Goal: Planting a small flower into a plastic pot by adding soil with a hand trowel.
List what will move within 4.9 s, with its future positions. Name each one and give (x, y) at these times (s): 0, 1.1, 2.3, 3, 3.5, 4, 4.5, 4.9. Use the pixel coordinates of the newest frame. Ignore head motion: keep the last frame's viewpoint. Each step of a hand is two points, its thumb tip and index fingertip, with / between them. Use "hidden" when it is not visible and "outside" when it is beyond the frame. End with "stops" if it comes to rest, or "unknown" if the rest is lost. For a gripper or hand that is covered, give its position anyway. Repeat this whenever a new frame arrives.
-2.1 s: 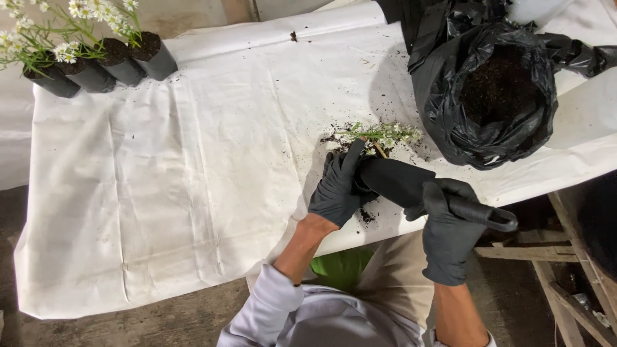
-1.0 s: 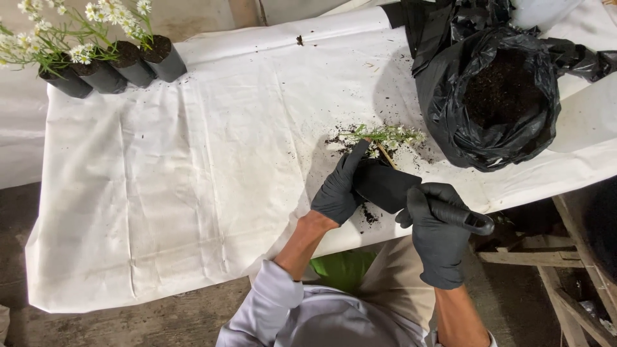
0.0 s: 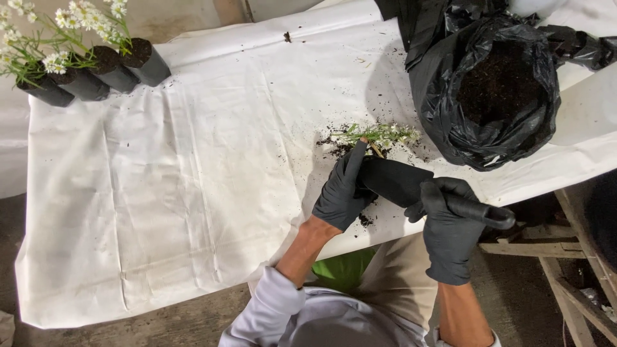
black hand trowel: (433, 193) (566, 177) (554, 121) (559, 131) (483, 195) (456, 200) (458, 201) (550, 179)
small black plastic pot: (362, 183) (372, 174) (374, 176) (376, 174) (369, 176) (366, 177) (367, 178) (372, 173)
left hand: (374, 190)/(364, 140) (380, 192)/(375, 180) (385, 191)/(375, 182) (383, 192)/(376, 177) (349, 178)/(350, 155) (352, 177)/(348, 151) (356, 178)/(358, 156) (377, 186)/(378, 176)
right hand: (427, 180)/(425, 184) (565, 171)/(573, 170) (559, 112)/(563, 103) (562, 120)/(567, 110) (486, 191)/(494, 178) (440, 191)/(456, 180) (448, 190)/(458, 182) (545, 174)/(566, 170)

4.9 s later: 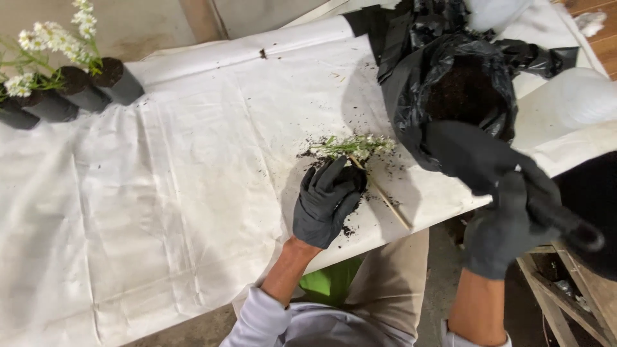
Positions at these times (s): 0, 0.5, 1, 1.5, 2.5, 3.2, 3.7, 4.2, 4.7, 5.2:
black hand trowel: (511, 181) (501, 124) (509, 129) (525, 144) (437, 180) (424, 192) (454, 210) (426, 214) (420, 203) (427, 204)
left hand: (355, 195)/(356, 186) (349, 193)/(349, 185) (355, 195)/(351, 193) (348, 198)/(346, 176) (329, 188)/(328, 167) (344, 189)/(327, 161) (329, 209)/(337, 160) (332, 202)/(331, 159) (353, 195)/(335, 163) (363, 200)/(331, 161)
right hand: (507, 176)/(524, 171) (499, 119)/(505, 109) (502, 121)/(504, 114) (525, 131)/(523, 134) (431, 163)/(433, 178) (421, 178)/(431, 170) (453, 205)/(465, 201) (452, 204)/(447, 209) (431, 198)/(429, 188) (428, 193)/(435, 188)

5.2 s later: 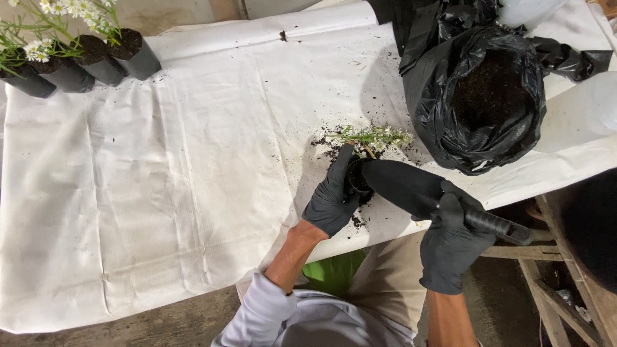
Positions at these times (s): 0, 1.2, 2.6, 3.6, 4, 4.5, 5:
black hand trowel: (443, 201) (451, 207) (421, 196) (542, 141) (526, 133) (523, 133) (529, 140)
left hand: (376, 193)/(347, 152) (370, 195)/(358, 140) (362, 188)/(349, 140) (363, 195)/(361, 172) (366, 192)/(361, 174) stops
right hand: (446, 190)/(453, 185) (455, 196)/(461, 185) (420, 187)/(425, 187) (543, 133)/(559, 132) (530, 124)/(544, 119) (519, 121)/(526, 125) (533, 130)/(534, 133)

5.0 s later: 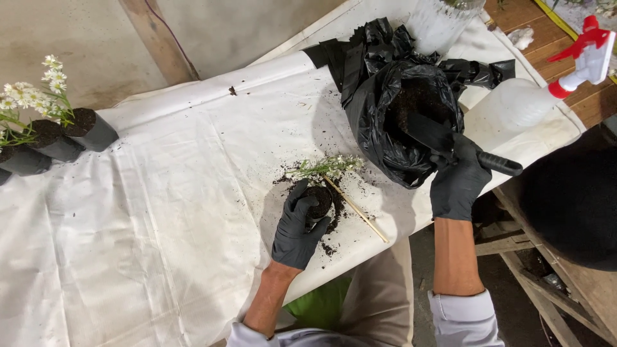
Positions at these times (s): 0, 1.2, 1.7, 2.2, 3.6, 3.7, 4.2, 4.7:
black hand trowel: (455, 147) (381, 204) (377, 212) (396, 215) (461, 134) (447, 127) (430, 121) (430, 125)
left hand: (328, 216)/(317, 201) (324, 218)/(301, 178) (322, 218)/(307, 184) (322, 215)/(308, 190) (330, 223)/(316, 190) stops
right hand: (455, 137)/(457, 139) (374, 195)/(380, 189) (366, 203)/(373, 200) (398, 208)/(405, 204) (460, 129)/(467, 126) (447, 123)/(452, 120) (423, 120)/(428, 110) (418, 126)/(422, 119)

